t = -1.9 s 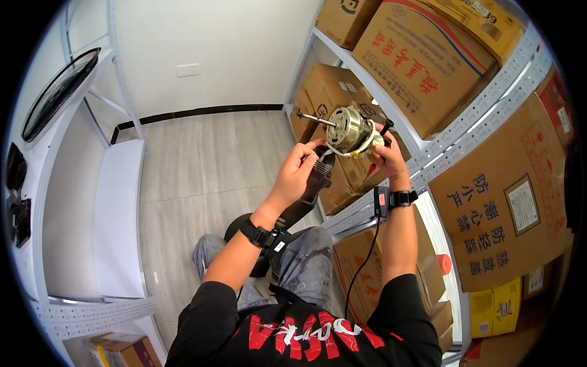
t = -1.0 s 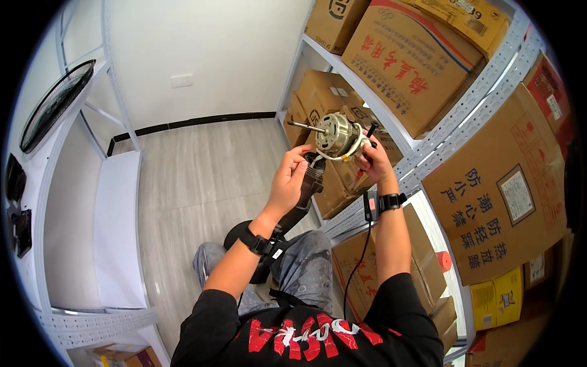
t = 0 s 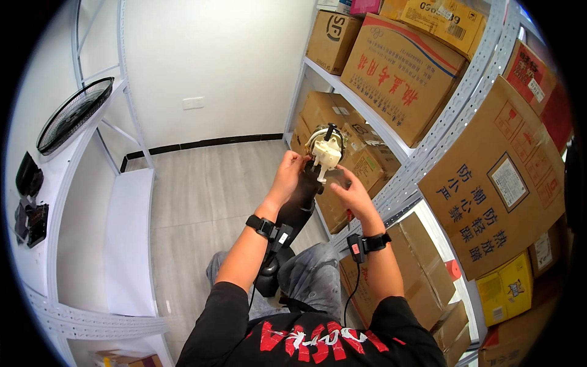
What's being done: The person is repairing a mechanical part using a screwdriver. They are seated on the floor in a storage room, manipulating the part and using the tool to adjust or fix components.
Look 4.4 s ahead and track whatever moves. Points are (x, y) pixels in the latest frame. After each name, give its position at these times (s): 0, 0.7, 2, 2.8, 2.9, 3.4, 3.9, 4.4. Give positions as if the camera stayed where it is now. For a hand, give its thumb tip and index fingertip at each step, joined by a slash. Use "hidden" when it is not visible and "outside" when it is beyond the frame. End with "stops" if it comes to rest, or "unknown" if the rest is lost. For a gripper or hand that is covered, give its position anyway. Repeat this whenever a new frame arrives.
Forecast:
metal fan motor with white gearbox: (327, 147) (321, 154) (313, 152) (323, 148) (322, 146) (327, 151) stops
left hand: (300, 156)/(303, 159) (295, 164)/(299, 166) (281, 172)/(285, 173) (281, 171)/(284, 171) (283, 170)/(286, 169) (292, 161)/(297, 158) (303, 162)/(299, 156) (309, 175)/(306, 171)
right hand: (330, 183)/(334, 168) (312, 199)/(320, 174) (309, 195)/(308, 171) (321, 172)/(340, 134) (321, 173)/(337, 132) (332, 180)/(343, 137) (331, 178)/(343, 137) (334, 181)/(346, 142)

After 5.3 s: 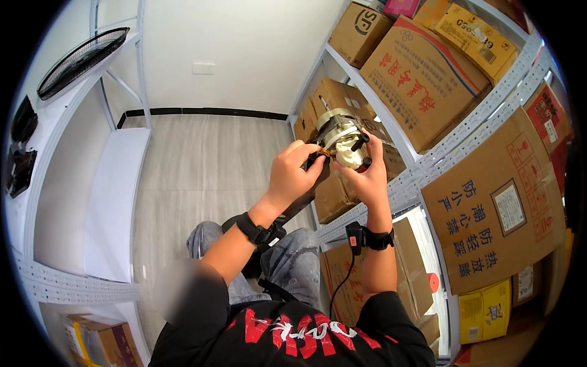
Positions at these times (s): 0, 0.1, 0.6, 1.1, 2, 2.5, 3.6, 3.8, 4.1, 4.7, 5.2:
red and black screwdriver: (367, 161) (365, 161) (366, 164) (366, 166) (378, 171) (371, 175) hidden hidden hidden hidden hidden
right hand: (336, 164)/(361, 130) (334, 164)/(361, 130) (335, 164)/(363, 132) (337, 169)/(362, 129) (351, 169)/(370, 143) (343, 173)/(371, 139) (343, 165)/(358, 158) (339, 167)/(358, 148) (336, 168)/(363, 139) (334, 162)/(364, 138) (336, 169)/(365, 142)

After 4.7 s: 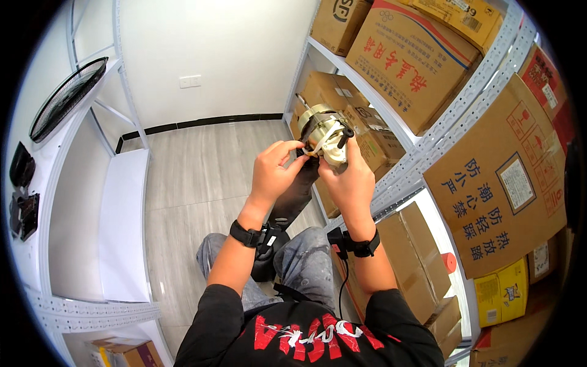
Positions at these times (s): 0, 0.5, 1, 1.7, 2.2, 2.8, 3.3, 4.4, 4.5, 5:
metal fan motor with white gearbox: (325, 133) (327, 136) (326, 135) (335, 133) (337, 134) (347, 136) (334, 134) (329, 136) stops
left hand: (305, 158)/(302, 147) (314, 158)/(309, 156) (297, 158)/(291, 148) (307, 151)/(307, 142) (310, 154)/(305, 150) (312, 161)/(311, 157) stops
right hand: (325, 161)/(353, 132) (329, 168)/(355, 135) (328, 165)/(354, 133) (336, 160)/(349, 146) (338, 159)/(352, 138) (351, 161)/(363, 139) (334, 161)/(353, 152) (328, 165)/(353, 145) stops

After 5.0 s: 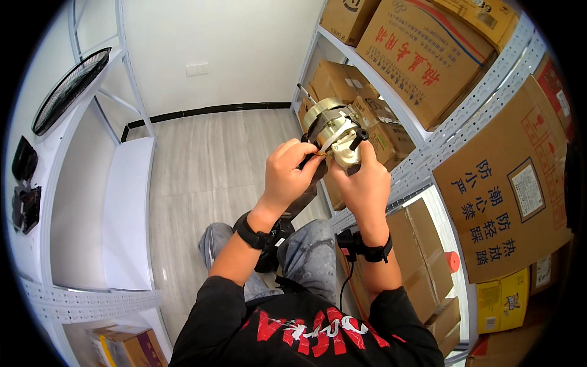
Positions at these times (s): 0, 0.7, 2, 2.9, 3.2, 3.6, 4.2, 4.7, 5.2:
left hand: (320, 154)/(313, 152) (316, 161)/(315, 159) (316, 146)/(311, 145) (318, 142)/(311, 140) (315, 146)/(310, 141) (311, 143)/(309, 137) (310, 144)/(303, 138) (310, 147)/(306, 135) (311, 152)/(311, 143)
right hand: (336, 162)/(358, 140) (334, 165)/(357, 141) (329, 159)/(352, 137) (336, 157)/(350, 138) (326, 154)/(354, 142) (322, 143)/(352, 142) (325, 150)/(352, 148) (323, 151)/(350, 146) (327, 156)/(349, 149)

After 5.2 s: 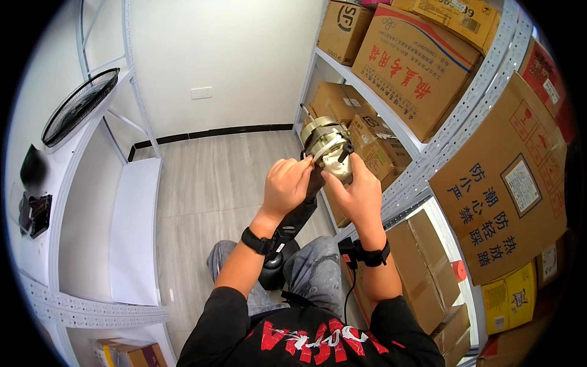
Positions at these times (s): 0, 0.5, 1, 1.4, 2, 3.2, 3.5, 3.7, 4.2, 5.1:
red and black screwdriver: hidden hidden hidden hidden hidden hidden hidden hidden (409, 208) (358, 197)
left hand: (310, 169)/(310, 161) (311, 165)/(306, 161) (316, 167)/(305, 163) (319, 168)/(307, 163) (315, 161)/(305, 154) (317, 167)/(308, 158) (308, 164)/(299, 154) (304, 162)/(297, 151) (293, 163)/(298, 145) (36, 204)/(35, 209)
right hand: (325, 172)/(345, 165) (322, 175)/(345, 168) (324, 176)/(345, 165) (328, 175)/(347, 167) (317, 167)/(347, 161) (322, 167)/(345, 167) (313, 179)/(338, 165) (332, 171)/(346, 156) (449, 203)/(417, 197) (385, 191)/(367, 189)

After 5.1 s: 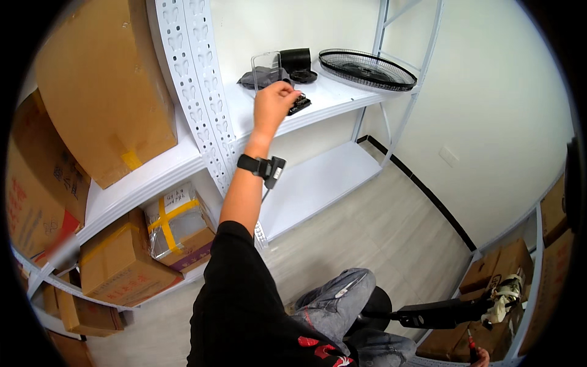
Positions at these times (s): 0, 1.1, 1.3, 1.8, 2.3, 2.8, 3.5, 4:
red and black screwdriver: (473, 347) (479, 360) (479, 353) (492, 350) (492, 347) (496, 343) (499, 333) (502, 335)
left hand: (299, 92)/(293, 94) (327, 86)/(326, 82) (423, 180)/(432, 167) (524, 276)/(523, 281) (521, 287)/(528, 272) (511, 290)/(524, 277) (511, 276)/(523, 265) (508, 279)/(523, 270)
right hand: (486, 359)/(481, 347) outside/(486, 361) outside/(483, 362) (481, 358)/(488, 356) (482, 354)/(488, 352) (481, 352)/(489, 353) (485, 343)/(486, 350) (491, 343)/(491, 353)

